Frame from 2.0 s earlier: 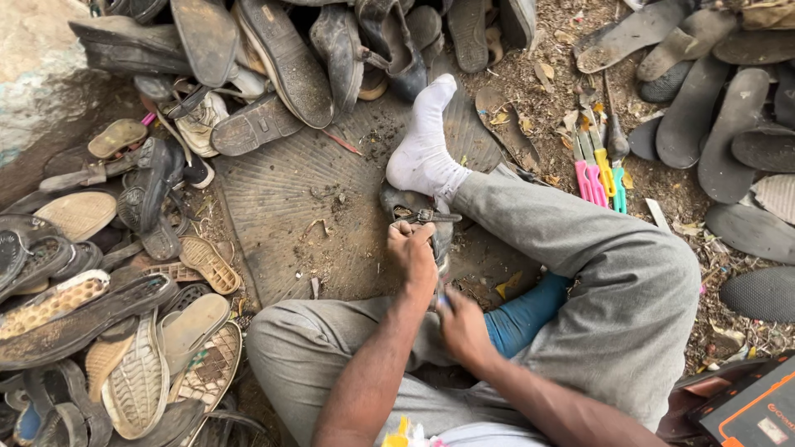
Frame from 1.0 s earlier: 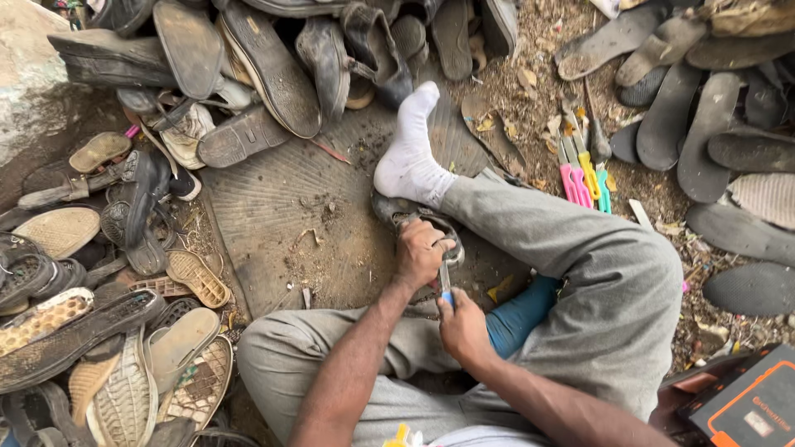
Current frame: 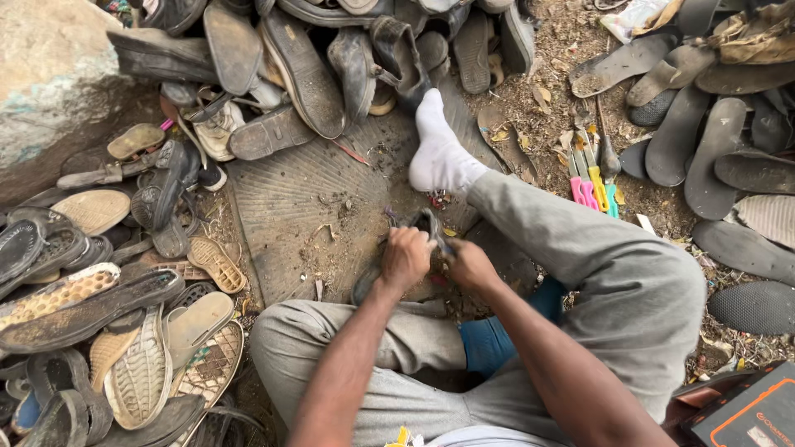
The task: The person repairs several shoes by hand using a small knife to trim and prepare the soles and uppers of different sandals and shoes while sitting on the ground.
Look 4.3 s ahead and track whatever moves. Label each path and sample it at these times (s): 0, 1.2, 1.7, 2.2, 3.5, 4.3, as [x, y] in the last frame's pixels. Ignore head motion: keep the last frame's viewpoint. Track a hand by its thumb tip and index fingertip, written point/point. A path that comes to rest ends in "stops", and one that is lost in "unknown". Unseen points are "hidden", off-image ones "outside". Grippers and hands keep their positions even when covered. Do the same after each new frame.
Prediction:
blue-handled knife: hidden [417, 287] [425, 293] [432, 298] [452, 235] [436, 202]
worn dark shoe: [404, 251] [386, 237] [384, 225] [389, 232] [348, 235] [343, 236]
dusty gray-brown insole: hidden hidden hidden hidden [382, 222] [389, 187]
thin hollow shoe sole: hidden hidden hidden hidden [393, 260] [381, 227]
left hand: [433, 237]/[423, 253] [383, 215]/[386, 221] [404, 224]/[370, 214] [393, 225]/[380, 220] [385, 230]/[363, 230] [372, 226]/[375, 249]
right hand: [445, 256]/[444, 249] [426, 301]/[430, 302] [421, 262]/[417, 253] [438, 307]/[437, 309] [453, 257]/[458, 243] [442, 219]/[439, 222]

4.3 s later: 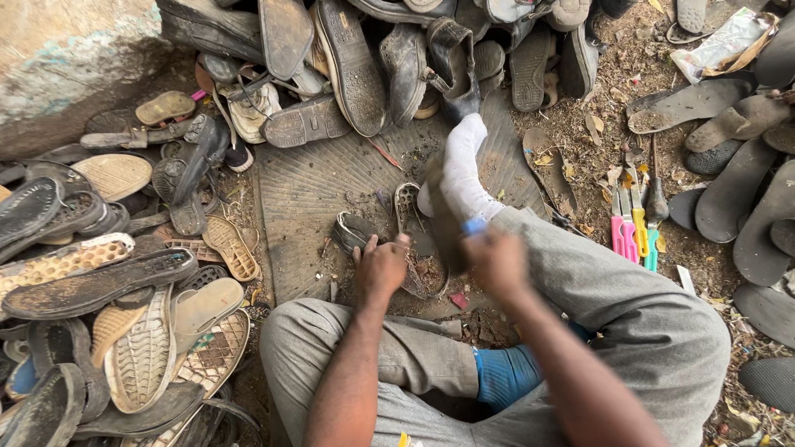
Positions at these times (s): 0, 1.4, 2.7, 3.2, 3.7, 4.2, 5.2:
blue-handled knife: [473, 225] [447, 296] hidden [437, 282] [454, 292] [475, 258] [710, 185]
worn dark shoe: [370, 243] [358, 274] [356, 228] [329, 249] [379, 200] hidden hidden
dusty gray-brown insole: [443, 214] [415, 142] stops
thin hollow shoe sole: [419, 242] [419, 242] [419, 242] [419, 242] [419, 242] [419, 242] [642, 139]
left hand: [402, 239]/[400, 261] [385, 263]/[386, 279] [383, 246]/[382, 245] [377, 252]/[376, 249] [370, 220]/[363, 225] [406, 266]/[396, 274] [444, 266]/[444, 271]
right hand: [477, 243]/[472, 246] [469, 309]/[448, 288] [423, 261]/[435, 286] [454, 300]/[437, 284] [464, 302]/[460, 286] [474, 278]/[478, 262] [671, 193]/[665, 188]

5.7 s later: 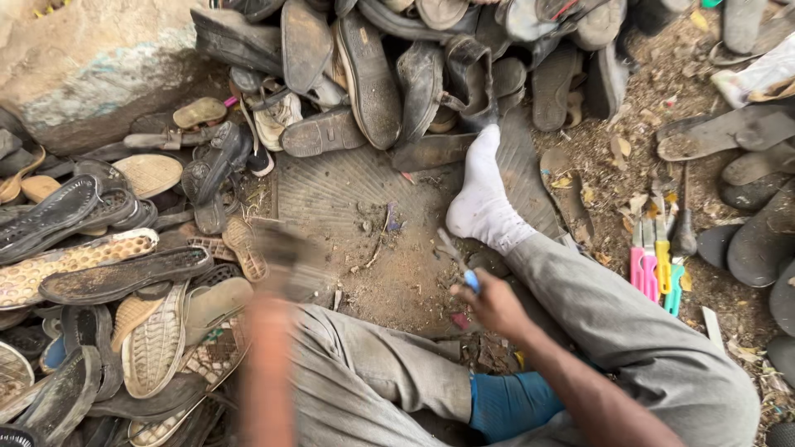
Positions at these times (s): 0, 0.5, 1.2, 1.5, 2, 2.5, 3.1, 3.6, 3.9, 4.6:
blue-handled knife: [463, 268] [440, 282] [415, 239] [457, 185] [519, 140] [488, 164] [554, 160] [628, 155] [605, 168] [482, 286]
dusty gray-brown insole: [432, 151] [432, 151] [432, 151] [461, 146] [514, 139] [494, 155] [679, 31] [696, 65] stops
black leather shoe: [420, 89] [420, 89] [420, 89] [420, 89] [420, 89] [420, 89] [474, 171] [483, 179] stops
beige sneaker with pink laces: [368, 81] [368, 81] [368, 81] [368, 81] [368, 81] [368, 81] [368, 81] [396, 102] [417, 195] [439, 222]
left hand: [320, 276]/[312, 281] [336, 210]/[335, 223] [346, 199]/[348, 204] [350, 202]/[351, 207] [362, 204]/[360, 211] [447, 126]/[411, 87] [451, 215]/[438, 181] [419, 130]/[401, 120] [436, 243]/[407, 219] [427, 195]/[432, 169]
right hand: [451, 290]/[465, 298] [445, 290]/[456, 294] [417, 242]/[426, 255] [459, 198]/[466, 211] [524, 171]/[540, 158] [475, 188]/[507, 186] [721, 100]/[711, 106] [620, 142]/[597, 165] [593, 152]/[582, 175] [475, 294]/[478, 296]

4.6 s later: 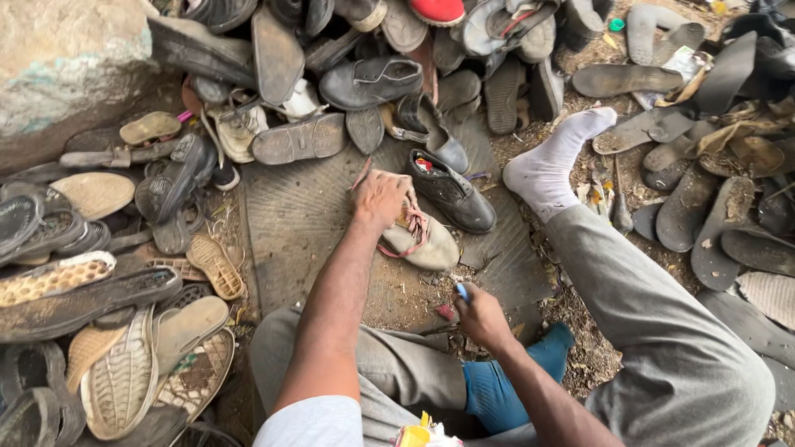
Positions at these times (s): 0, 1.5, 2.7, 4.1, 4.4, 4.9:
blue-handled knife: [461, 289] [390, 274] [389, 266] [415, 295] [401, 296] [444, 303]
beige sneaker with pink laces: [412, 232] [378, 248] [383, 247] [381, 259] [389, 255] [408, 254]
left hand: [396, 207]/[398, 181] [374, 273]/[372, 275] [378, 268]/[379, 276] [372, 287]/[368, 292] [381, 310]/[379, 309] [324, 281]/[328, 288]
right hand: [455, 298]/[458, 300] [403, 284]/[406, 280] [394, 294]/[399, 291] [424, 307]/[427, 302] [414, 304]/[413, 298] [465, 332]/[464, 317]

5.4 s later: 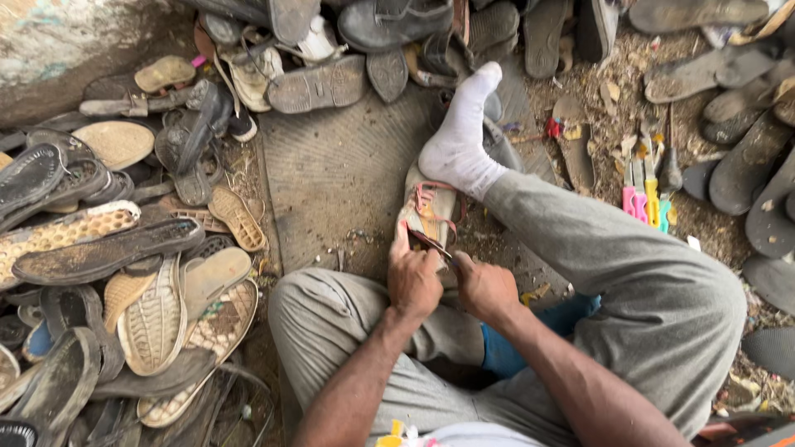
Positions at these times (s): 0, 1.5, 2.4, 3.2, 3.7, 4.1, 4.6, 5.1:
blue-handled knife: [440, 251] [460, 282] [476, 299] [487, 280] [461, 234] [458, 235] [440, 239] [439, 274]
beige sneaker with pink laces: [426, 217] [437, 217] [468, 216] [444, 225] [393, 219] [404, 228] [397, 229] [401, 219]
left hand: [433, 260]/[436, 259] [451, 259]/[437, 262] [491, 223]/[481, 211] [479, 256]/[469, 258] [442, 205]/[437, 212] [436, 199]/[432, 203] [417, 197]/[419, 192] [428, 216]/[406, 211]
right hand: [458, 271]/[458, 260] [457, 287]/[460, 285] [468, 310]/[475, 303] [484, 280]/[485, 279] [458, 244]/[460, 234] [455, 238]/[455, 235] [442, 242]/[442, 243] [442, 283]/[444, 281]

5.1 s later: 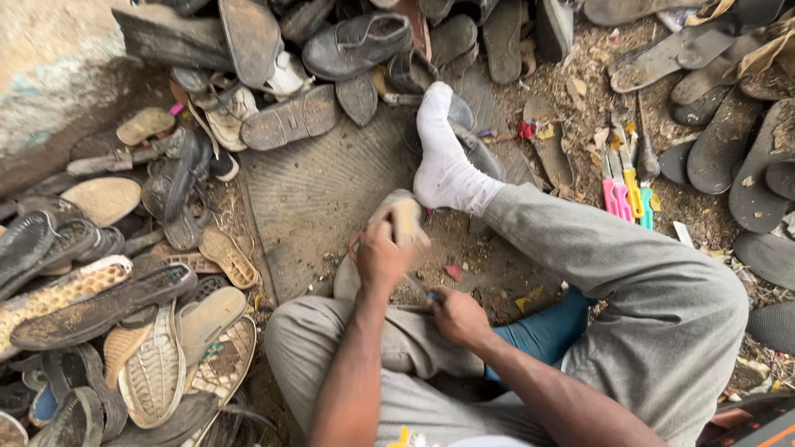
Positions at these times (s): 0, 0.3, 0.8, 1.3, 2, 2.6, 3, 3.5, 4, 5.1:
blue-handled knife: [426, 291] [455, 265] [447, 214] [421, 188] [415, 195] [410, 176] [420, 131] [457, 122] [447, 144] [733, 78]
beige sneaker with pink laces: [383, 242] [392, 230] [397, 242] [400, 239] [397, 239] [397, 241] [394, 236] [403, 242] [412, 240] [403, 232]
dark insole: hidden hidden hidden hidden hidden hidden [414, 181] [426, 182] [440, 179] [743, 3]
left hand: [408, 236]/[386, 233] [421, 223]/[406, 223] [417, 237]/[404, 223] [418, 242]/[410, 236] [418, 244]/[410, 239] [420, 240]/[410, 236] [411, 239]/[402, 231] [425, 241]/[388, 209] [433, 254]/[406, 221] [425, 234]/[398, 210]
right hand: [429, 300]/[432, 297] [460, 272]/[460, 273] [447, 229]/[446, 225] [430, 209]/[431, 212] [425, 206]/[426, 192] [417, 196]/[426, 199] [421, 162]/[422, 166] [444, 133]/[455, 135] [437, 177]/[445, 161] [441, 84]/[424, 104]

